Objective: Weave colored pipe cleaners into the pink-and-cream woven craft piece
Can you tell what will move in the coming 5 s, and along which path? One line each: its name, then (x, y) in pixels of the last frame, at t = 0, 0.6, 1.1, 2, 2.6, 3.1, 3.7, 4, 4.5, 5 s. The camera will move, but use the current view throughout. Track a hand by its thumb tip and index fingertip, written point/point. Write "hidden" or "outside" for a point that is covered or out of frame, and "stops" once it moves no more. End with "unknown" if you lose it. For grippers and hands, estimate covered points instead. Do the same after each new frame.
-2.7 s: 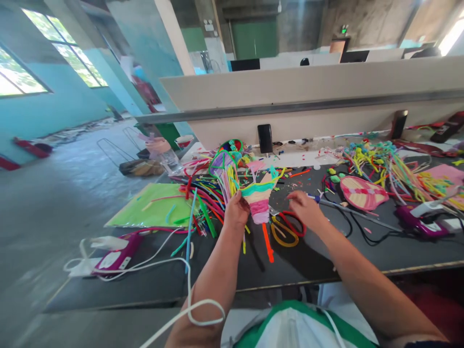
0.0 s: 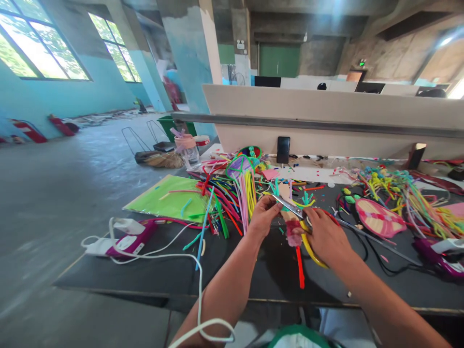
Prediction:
striped woven pipe-cleaner piece with red stem: (292, 224) (294, 224) (295, 225) (292, 219) (294, 215) (295, 220) (299, 219) stops
scissors with red and yellow handles: (304, 223) (303, 224) (302, 224) (314, 240) (320, 242) stops
left hand: (282, 204)/(279, 203) (284, 208)/(281, 203) (284, 207)/(281, 204) (272, 200)/(273, 196) (275, 199)/(273, 196) (277, 198)/(277, 197) (274, 195)/(278, 196) (280, 199)/(280, 197) stops
right hand: (301, 226)/(302, 213) (298, 226)/(302, 215) (298, 225)/(299, 217) (311, 236)/(310, 218) (314, 199)/(308, 199) (313, 203)/(309, 204) (317, 202)/(312, 203) (317, 202)/(312, 203) (319, 201)/(314, 200) (321, 201)/(316, 199)

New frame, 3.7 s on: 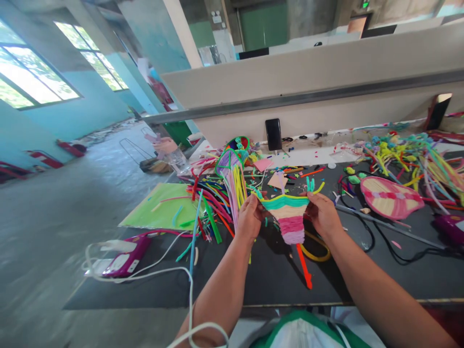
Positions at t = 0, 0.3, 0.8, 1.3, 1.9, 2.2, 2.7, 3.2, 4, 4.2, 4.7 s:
striped woven pipe-cleaner piece with red stem: (289, 217) (290, 219) (290, 219) (290, 218) (261, 205) (258, 206) (255, 207) (254, 210) (259, 209) (259, 209) (263, 211)
scissors with red and yellow handles: (313, 246) (313, 246) (313, 246) (313, 246) (313, 246) (302, 232) (306, 235) (307, 233) (310, 231) (311, 230) (304, 220)
left hand: (256, 195)/(264, 193) (264, 198)/(266, 194) (266, 199)/(267, 197) (266, 199)/(270, 195) (255, 196)/(252, 188) (254, 198)/(249, 187) (248, 198)/(250, 190) (246, 201)/(252, 197) (253, 202)/(247, 187) (254, 202)/(248, 187) (256, 203)/(255, 189)
right hand: (308, 194)/(304, 196) (308, 195)/(303, 196) (311, 193)/(306, 191) (312, 192)/(308, 191) (294, 210)/(292, 208) (301, 240)/(297, 223) (316, 239)/(305, 217) unknown

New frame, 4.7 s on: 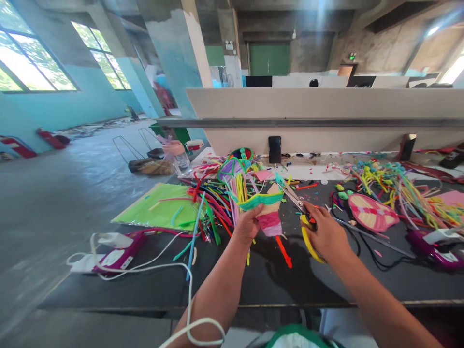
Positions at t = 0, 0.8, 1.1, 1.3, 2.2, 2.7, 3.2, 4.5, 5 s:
striped woven pipe-cleaner piece with red stem: (268, 213) (271, 213) (270, 213) (266, 210) (274, 217) (277, 217) (281, 217) (287, 216) (288, 218)
scissors with red and yellow handles: (305, 219) (298, 219) (300, 218) (314, 214) (308, 254) stops
left hand: (263, 204)/(261, 193) (266, 206)/(262, 192) (265, 205)/(262, 193) (261, 203)/(256, 191) (273, 209)/(271, 198) (277, 208)/(274, 200) (259, 198)/(263, 200) (245, 195)/(242, 191) (244, 198)/(238, 191)
right hand: (305, 223)/(304, 203) (299, 221)/(295, 207) (298, 219)/(295, 207) (306, 217)/(305, 205) (298, 196)/(296, 203) (296, 197)/(291, 200) (300, 198)/(298, 202) (304, 201)/(306, 206) (304, 201)/(306, 207)

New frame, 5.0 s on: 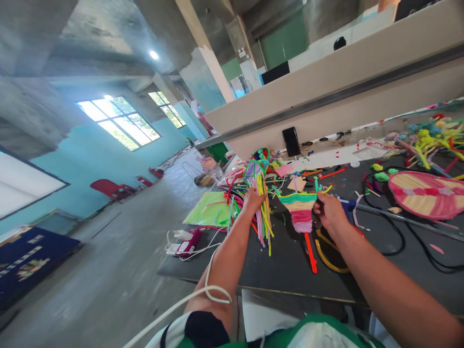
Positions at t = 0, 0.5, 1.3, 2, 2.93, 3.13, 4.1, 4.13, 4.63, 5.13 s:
striped woven pipe-cleaner piece with red stem: (299, 211) (298, 213) (296, 218) (295, 218) (292, 217) (292, 220) (284, 228) (284, 228) (286, 231) (295, 235)
yellow pipe cleaner: hidden hidden (245, 178) (229, 188) (259, 215) (269, 210) (263, 220) (263, 220) (264, 220) (280, 215)
left hand: (262, 195)/(257, 190) (255, 198)/(254, 198) (253, 185)/(251, 184) (230, 185)/(230, 188) (262, 209)/(264, 203) (272, 208)/(275, 201) (272, 213)/(273, 209) (272, 213)/(273, 209) (276, 214)/(277, 208) (284, 214)/(283, 209)
right hand: (315, 191)/(320, 197) (312, 192)/(317, 199) (306, 195)/(311, 202) (306, 195)/(308, 200) (307, 194)/(309, 199) (304, 196)/(305, 201) (279, 201)/(276, 195) (277, 203)/(274, 196) (277, 212)/(276, 191) (291, 205)/(288, 203)

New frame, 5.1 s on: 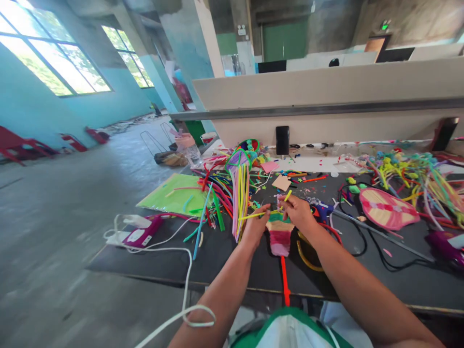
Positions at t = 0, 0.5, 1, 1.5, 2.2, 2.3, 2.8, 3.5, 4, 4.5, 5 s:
striped woven pipe-cleaner piece with red stem: (280, 233) (281, 232) (287, 235) (287, 234) (286, 236) (286, 237) (283, 238) (283, 242) (284, 244) (284, 244) (286, 234)
yellow pipe cleaner: (267, 212) (273, 205) (289, 194) (287, 196) (289, 200) (289, 201) (289, 203) (288, 206) (284, 204) (287, 209) (292, 202)
left hand: (272, 211)/(270, 205) (269, 195)/(271, 195) (287, 204)/(288, 191) (285, 206)/(292, 192) (283, 212)/(289, 213) (285, 213)/(288, 216) (280, 211)/(288, 214) (281, 211)/(286, 214) (279, 213)/(282, 216) (282, 215)/(283, 217) (279, 205)/(273, 182)
right hand: (280, 203)/(277, 200) (285, 202)/(281, 195) (289, 198)/(286, 206) (287, 201)/(284, 209) (292, 197)/(285, 200) (292, 197)/(285, 200) (292, 197)/(287, 201) (290, 196)/(285, 200) (279, 208)/(287, 198) (284, 209)/(288, 207) (294, 195)/(298, 196)

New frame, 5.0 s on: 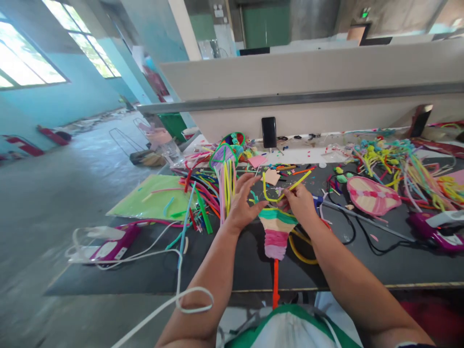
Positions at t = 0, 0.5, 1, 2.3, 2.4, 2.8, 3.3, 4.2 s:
yellow pipe cleaner: (281, 197) (288, 191) (278, 197) (280, 200) (280, 200) (281, 201) (278, 203) (277, 192)
left hand: (267, 202)/(260, 178) (285, 212)/(287, 200) (278, 206)/(278, 198) (278, 207)/(277, 198) (277, 207)/(277, 200) (277, 206)/(275, 201) (266, 195)/(262, 186) (264, 204)/(264, 209)
right hand: (283, 190)/(287, 190) (292, 183)/(293, 185) (283, 196)/(280, 197) (283, 202)/(277, 202) (282, 202)/(278, 205) (281, 199)/(281, 204) (279, 202)/(280, 206) (281, 206)/(284, 211)

